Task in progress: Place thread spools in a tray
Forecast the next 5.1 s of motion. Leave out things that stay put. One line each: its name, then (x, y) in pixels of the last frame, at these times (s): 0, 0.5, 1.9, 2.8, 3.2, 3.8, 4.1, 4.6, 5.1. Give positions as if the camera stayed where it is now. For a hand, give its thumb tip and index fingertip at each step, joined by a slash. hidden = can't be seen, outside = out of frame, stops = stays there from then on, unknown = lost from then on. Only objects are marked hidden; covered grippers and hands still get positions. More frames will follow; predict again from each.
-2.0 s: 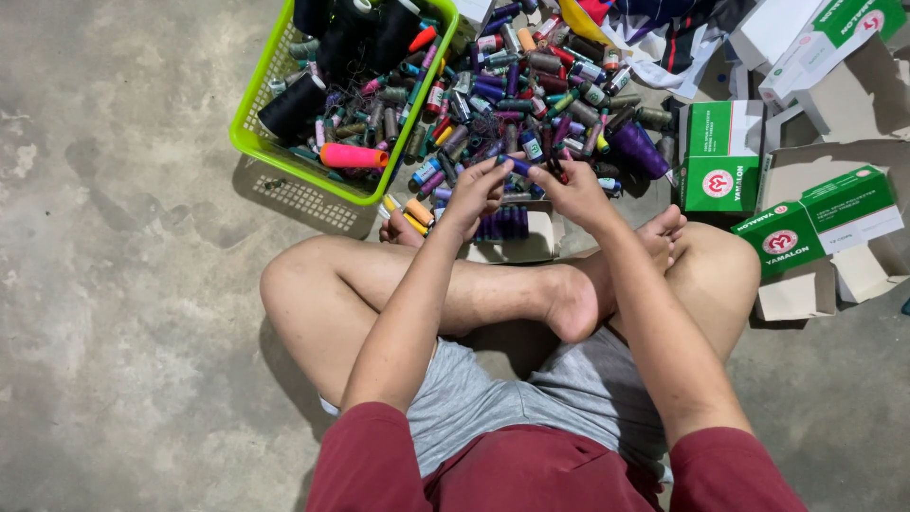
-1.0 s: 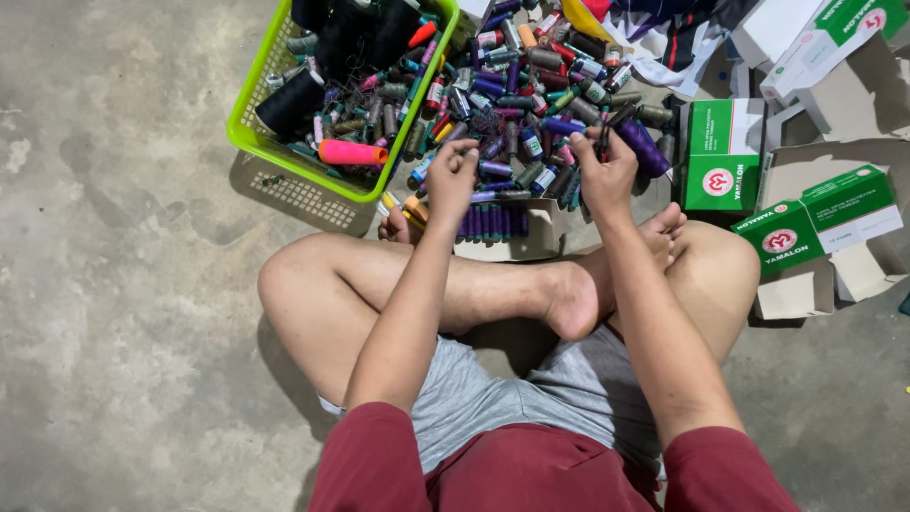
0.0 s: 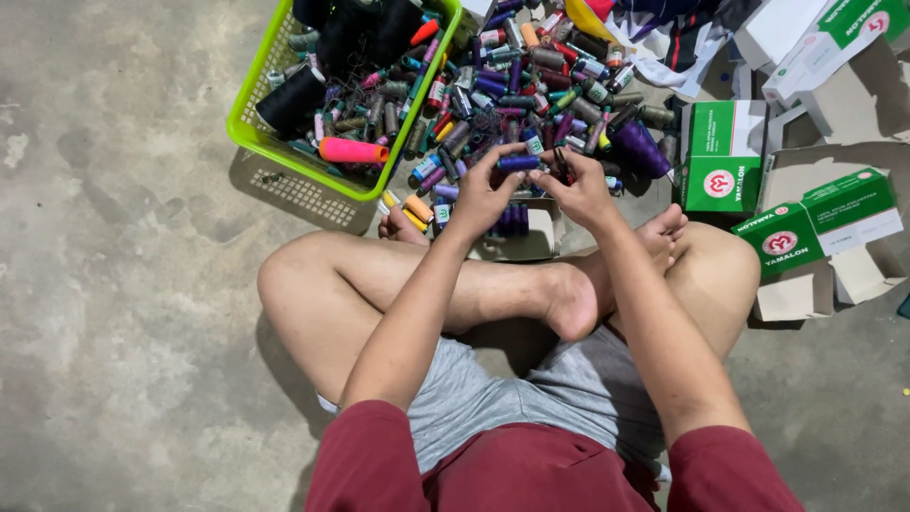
dark blue thread spool: (518, 164) (520, 161) (499, 178) (512, 169) (518, 164) (541, 142) (538, 148) (521, 162) (520, 164)
black thread snips: (560, 165) (562, 161) (526, 172) (542, 172) (567, 156) (591, 143) (583, 147) (565, 158) (563, 158)
left hand: (518, 172)/(523, 140) (514, 171)/(523, 154) (507, 156)/(518, 154) (502, 153)/(512, 149) (520, 170)/(523, 159) (510, 162)/(519, 164) (527, 194)/(526, 185) (519, 176)/(521, 140) (503, 178)/(519, 178)
right hand: (531, 173)/(536, 157) (535, 165)/(537, 155) (527, 177)/(518, 192) (544, 163)/(536, 174) (536, 163)/(533, 155) (561, 143)/(561, 142) (554, 148)/(555, 145) (540, 164)/(540, 159) (540, 165)/(541, 159)

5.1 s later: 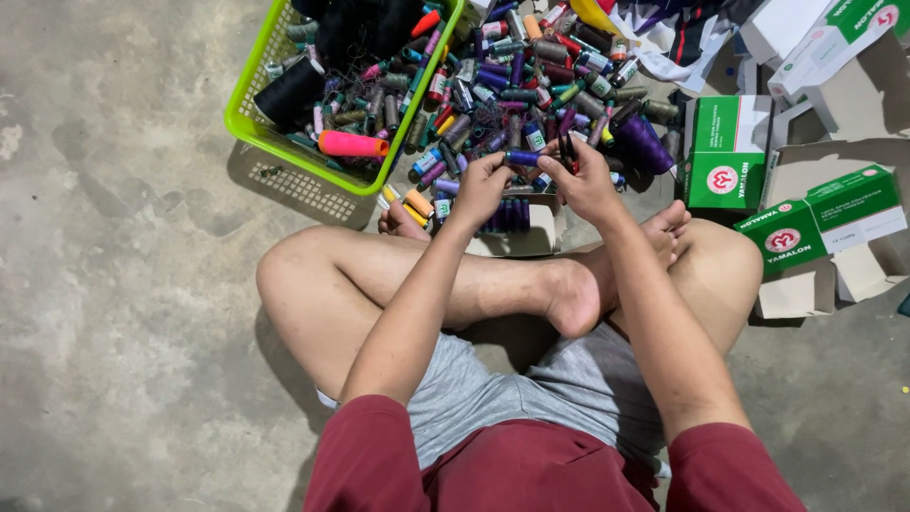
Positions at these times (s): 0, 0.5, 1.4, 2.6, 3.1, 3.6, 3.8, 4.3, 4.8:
dark blue thread spool: (523, 158) (524, 159) hidden hidden hidden hidden hidden (540, 160) (543, 145)
black thread snips: (567, 152) (568, 155) (546, 174) (526, 169) (528, 169) (531, 170) (547, 172) (566, 156) (578, 147)
left hand: (506, 171)/(522, 172) (519, 165)/(528, 180) (495, 140)/(507, 169) (514, 150)/(496, 180) (520, 157)/(500, 183) (519, 156)/(502, 184) (520, 156)/(503, 183) (525, 164)/(508, 188) (519, 175)/(523, 191)
right hand: (544, 159)/(545, 153) (543, 157)/(544, 151) (544, 157)/(538, 178) (525, 172)/(539, 199) (526, 172)/(539, 200) (524, 175)/(536, 198) (532, 174)/(544, 185) (534, 163)/(533, 149) (555, 142)/(547, 148)

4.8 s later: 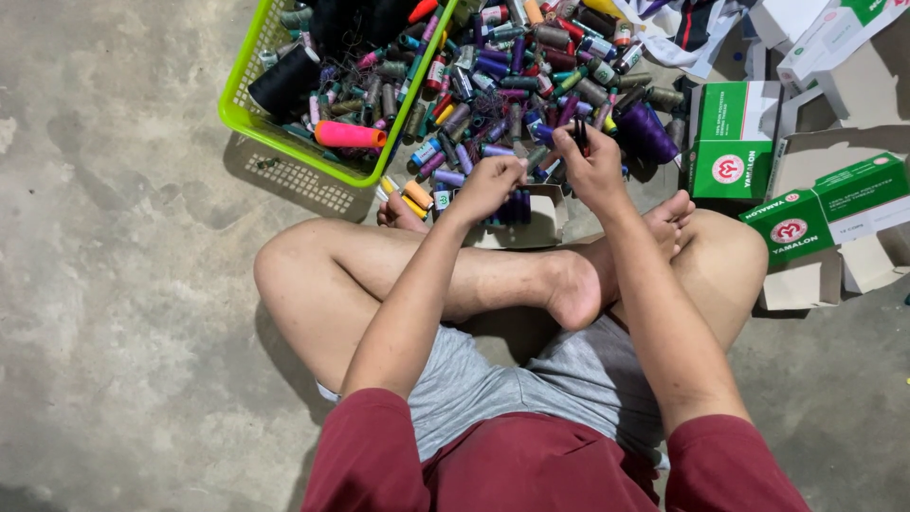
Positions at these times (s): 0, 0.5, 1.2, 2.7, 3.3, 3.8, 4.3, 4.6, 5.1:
dark blue thread spool: (545, 134) (540, 141) (522, 153) (537, 208) stops
black thread snips: (580, 137) (576, 141) (573, 142) (550, 177) (557, 151) (621, 122) (566, 144) (561, 145) (562, 151)
left hand: (519, 165)/(524, 181) (482, 142)/(476, 97) (526, 152)/(533, 143) (506, 152)/(515, 147) (507, 156)/(514, 150) (504, 155)/(511, 150) (478, 164)/(470, 140) (463, 153)/(448, 126) (467, 147)/(461, 137)
right hand: (557, 131)/(548, 138) (552, 135)/(548, 163) (533, 150)/(535, 149) (541, 203)/(556, 201) (551, 163)/(563, 165) (622, 111)/(607, 111) (565, 151)/(562, 154) (559, 153)/(563, 158) (558, 155)/(560, 163)

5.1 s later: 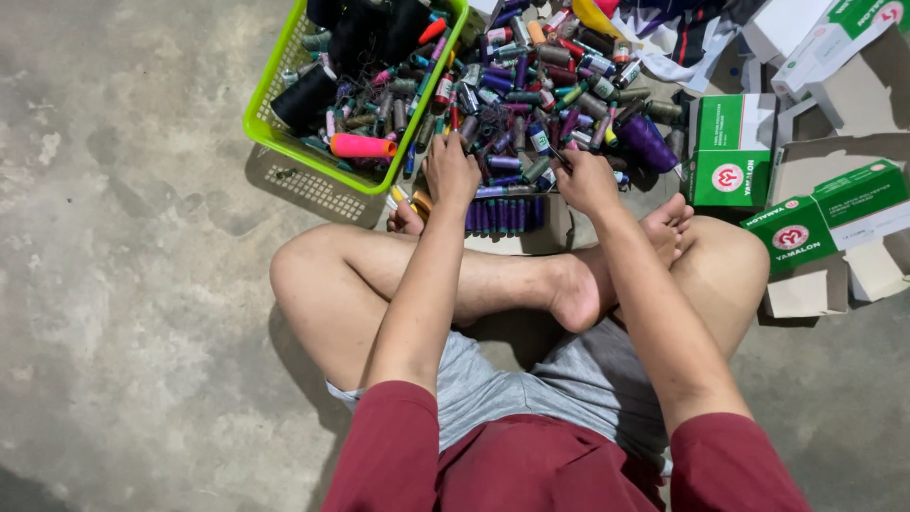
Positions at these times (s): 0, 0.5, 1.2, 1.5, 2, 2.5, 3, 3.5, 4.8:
black thread snips: (560, 158) (558, 156) (577, 144) (575, 145) (567, 144) (566, 150) (549, 149) (580, 131) (568, 151)
left hand: (470, 156)/(464, 147) (475, 155)/(465, 137) (482, 156)/(481, 152) (486, 158)/(487, 153) (484, 136)/(490, 135) (476, 131)/(469, 126) (521, 148)/(522, 143) (483, 119)/(484, 113) (508, 155)/(514, 143)
right hand: (556, 162)/(559, 170) (555, 162)/(557, 167) (570, 155)/(568, 154) (570, 156)/(570, 154) (563, 154)/(566, 145) (559, 152)/(559, 152) (537, 155)/(532, 114) (564, 124)/(557, 122) (560, 160)/(562, 154)

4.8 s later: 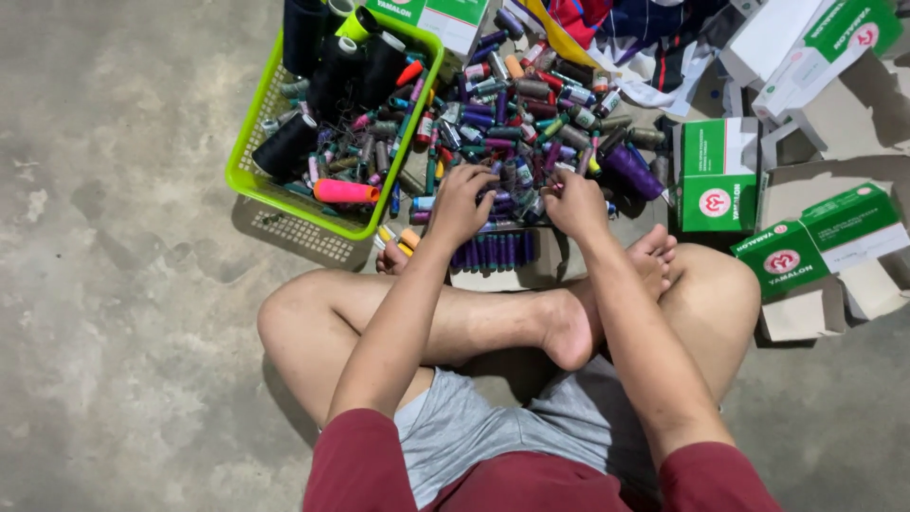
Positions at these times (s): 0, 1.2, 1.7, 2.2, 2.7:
black thread snips: (553, 185) (556, 166) (567, 193) (549, 224) (560, 221)
purple thread spool: hidden hidden (464, 206) (492, 231) (502, 212)
left hand: (493, 192)/(498, 180) (498, 111)/(495, 98) (476, 207)/(475, 192) (500, 235)/(508, 218) (483, 217)/(484, 207)
right hand: (546, 194)/(548, 187) (553, 168)/(553, 165) (551, 188)/(548, 184) (515, 226)/(513, 210) (520, 220)/(526, 195)

